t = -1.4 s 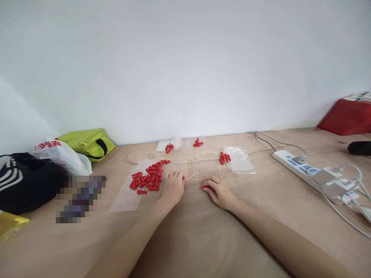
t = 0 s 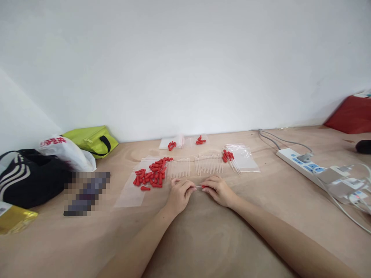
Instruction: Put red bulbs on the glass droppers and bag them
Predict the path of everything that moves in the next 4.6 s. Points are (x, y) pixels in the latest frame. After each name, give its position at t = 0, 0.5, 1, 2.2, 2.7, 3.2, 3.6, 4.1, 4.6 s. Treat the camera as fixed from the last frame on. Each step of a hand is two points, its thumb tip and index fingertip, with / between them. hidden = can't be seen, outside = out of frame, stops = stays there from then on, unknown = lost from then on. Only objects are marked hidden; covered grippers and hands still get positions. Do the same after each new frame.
red rubber bulb: (205, 187) (205, 189) (206, 192) (209, 188) (208, 186) (211, 165) (231, 152) (232, 154) (233, 155)
clear glass dropper tube: (195, 187) (195, 190) (197, 192) (198, 189) (198, 186) (203, 179) (236, 163) hidden hidden
red rubber bulb: hidden hidden hidden hidden hidden hidden hidden (224, 158) (208, 178)
left hand: (194, 187)/(194, 190) (195, 189)/(195, 195) (195, 189)/(195, 199) (196, 188)/(196, 193) (196, 187)/(197, 190) (201, 191)/(199, 185) (193, 186)/(192, 180) (193, 186)/(192, 180) (190, 173)/(188, 170)
right hand: (204, 188)/(200, 187) (204, 190)/(202, 193) (203, 194)/(202, 195) (205, 191)/(205, 191) (204, 188)/(203, 188) (206, 173)/(204, 172) (233, 157)/(237, 155) (224, 160)/(226, 161) (211, 179)/(211, 179)

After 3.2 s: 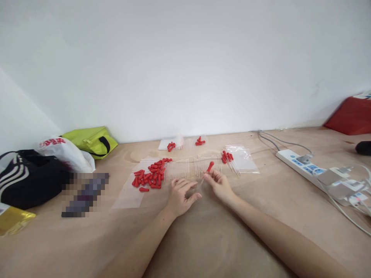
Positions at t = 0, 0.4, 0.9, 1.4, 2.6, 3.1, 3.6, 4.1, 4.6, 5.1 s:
red rubber bulb: (210, 166) (231, 154) (231, 155) stops
clear glass dropper tube: (202, 181) (236, 164) hidden hidden hidden hidden hidden hidden hidden hidden
red rubber bulb: hidden hidden (223, 159) (208, 179) (207, 186) (207, 185) (207, 186) (206, 186) (205, 187) (205, 189)
clear glass dropper tube: hidden hidden hidden hidden hidden (189, 176) (194, 188) (196, 187) stops
left hand: (200, 193)/(198, 186) (193, 187)/(192, 181) (192, 188)/(192, 181) (189, 174)/(187, 172) (194, 166)/(190, 167) (187, 176)/(185, 177) (196, 191)/(194, 187) (196, 187)/(193, 190) (196, 187)/(196, 189) (198, 190)/(198, 193)
right hand: (206, 174)/(204, 173) (233, 158)/(237, 157) (223, 161)/(226, 162) (210, 181)/(210, 180) (206, 187)/(205, 187) (206, 186)/(206, 187) (206, 187)/(203, 187) (207, 188)/(203, 188) (203, 189)/(202, 190) (205, 190)/(203, 192)

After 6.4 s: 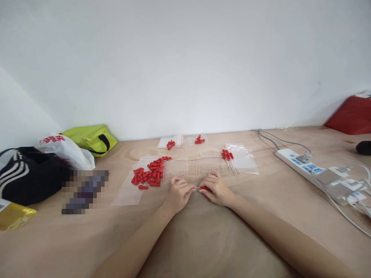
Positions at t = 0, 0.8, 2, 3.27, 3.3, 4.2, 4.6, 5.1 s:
red rubber bulb: (204, 188) (220, 152) hidden hidden hidden hidden hidden hidden
clear glass dropper tube: (195, 189) (221, 167) hidden hidden hidden hidden hidden hidden
red rubber bulb: hidden hidden (224, 157) (204, 184) (206, 185) (202, 187) (201, 188) (200, 191)
left hand: (194, 188)/(196, 191) (195, 186)/(196, 183) (196, 168)/(193, 169) (188, 186)/(187, 188) (188, 186)/(187, 188) (190, 187)/(189, 189) (192, 188)/(191, 191) (193, 190)/(192, 196)
right hand: (200, 190)/(200, 191) (217, 157)/(216, 155) (224, 158)/(222, 156) (207, 187)/(199, 184) (207, 187)/(200, 185) (201, 188)/(198, 189) (200, 190)/(194, 190) (200, 193)/(199, 194)

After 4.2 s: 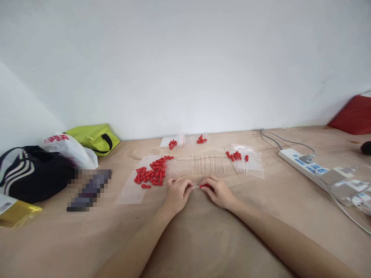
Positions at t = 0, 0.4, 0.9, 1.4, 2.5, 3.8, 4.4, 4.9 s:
red rubber bulb: (204, 186) (204, 187) (203, 190) (204, 191) (207, 182) (229, 156) hidden hidden
red rubber bulb: hidden hidden hidden hidden hidden hidden (161, 170) (181, 174)
clear glass dropper tube: hidden hidden hidden hidden hidden hidden (220, 166) (209, 179)
left hand: (193, 186)/(192, 189) (194, 187)/(193, 190) (196, 189)/(195, 196) (198, 190)/(197, 195) (194, 187)/(196, 189) (196, 193)/(198, 190) (165, 169)/(162, 167) (179, 176)/(178, 176)
right hand: (204, 187)/(201, 189) (202, 189)/(197, 189) (202, 192)/(201, 193) (202, 192)/(201, 192) (204, 184)/(204, 182) (226, 156)/(227, 156) (224, 161)/(226, 165) (213, 181)/(209, 181)

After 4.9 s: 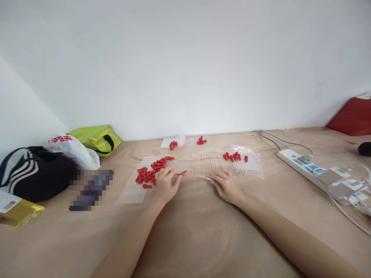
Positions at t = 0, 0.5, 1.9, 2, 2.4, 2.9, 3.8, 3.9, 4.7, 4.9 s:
red rubber bulb: (181, 174) (191, 186) (195, 191) (195, 191) (193, 188) (226, 152) hidden hidden hidden hidden
clear glass dropper tube: (209, 179) (203, 184) (202, 190) (202, 191) (201, 188) (231, 162) hidden hidden hidden hidden
red rubber bulb: hidden hidden hidden hidden hidden hidden (161, 172) (161, 173) (196, 188) (195, 189)
clear glass dropper tube: hidden hidden hidden hidden hidden hidden hidden (219, 161) (210, 178) (208, 180)
left hand: (179, 176)/(179, 176) (193, 187)/(195, 186) (196, 191)/(197, 195) (197, 191)/(197, 195) (195, 189)/(197, 191) (191, 186)/(192, 185) (166, 172)/(163, 172) (164, 173)/(158, 175) (194, 187)/(192, 190) (197, 190)/(197, 186)
right hand: (213, 181)/(209, 181) (209, 185)/(205, 187) (206, 189)/(203, 192) (206, 190)/(203, 193) (203, 190)/(201, 191) (231, 160)/(230, 159) (224, 160)/(226, 162) (223, 162)/(225, 164) (217, 180)/(212, 181) (215, 181)/(211, 183)

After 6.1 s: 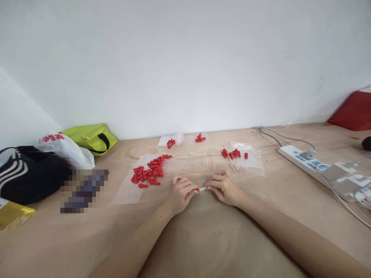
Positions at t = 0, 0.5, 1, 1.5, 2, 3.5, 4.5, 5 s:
red rubber bulb: (196, 190) (196, 191) (195, 191) (212, 156) (225, 153) stops
clear glass dropper tube: (205, 188) (204, 190) (203, 190) (221, 164) hidden (230, 164) stops
clear glass dropper tube: hidden hidden hidden hidden hidden (212, 172) (204, 184) (204, 188)
left hand: (197, 190)/(199, 193) (198, 191)/(198, 194) (198, 191)/(198, 194) (191, 184)/(192, 177) (192, 186)/(193, 186) (164, 168)/(164, 169) (197, 186)/(198, 189) (198, 188)/(198, 192)
right hand: (209, 186)/(205, 189) (208, 189)/(207, 193) (205, 188)/(205, 193) (222, 165)/(221, 166) (232, 156)/(232, 156) (214, 174)/(216, 177) (207, 184)/(201, 184) (206, 186)/(203, 190)

